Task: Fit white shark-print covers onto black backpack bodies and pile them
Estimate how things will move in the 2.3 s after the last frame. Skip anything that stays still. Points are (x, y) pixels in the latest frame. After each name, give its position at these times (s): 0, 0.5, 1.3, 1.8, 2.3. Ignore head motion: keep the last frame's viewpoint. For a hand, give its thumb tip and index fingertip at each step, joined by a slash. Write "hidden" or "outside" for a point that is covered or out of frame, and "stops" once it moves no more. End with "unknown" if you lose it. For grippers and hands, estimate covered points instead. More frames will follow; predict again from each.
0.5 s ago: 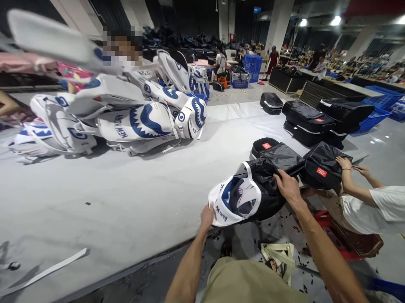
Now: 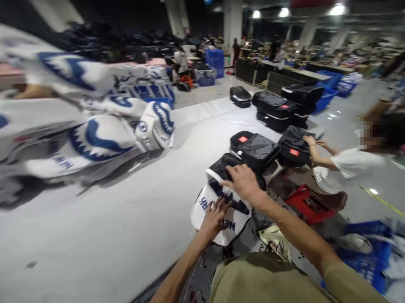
black and white shark-print backpack: (225, 200) (247, 193) (372, 250) (359, 230) (356, 236)
left hand: (222, 225)/(230, 203) (245, 220)/(248, 219) (355, 229)/(364, 218) unknown
right hand: (225, 179)/(230, 166) (265, 194)/(268, 184) outside/(398, 267) (371, 213)/(375, 231) (375, 215)/(376, 233)

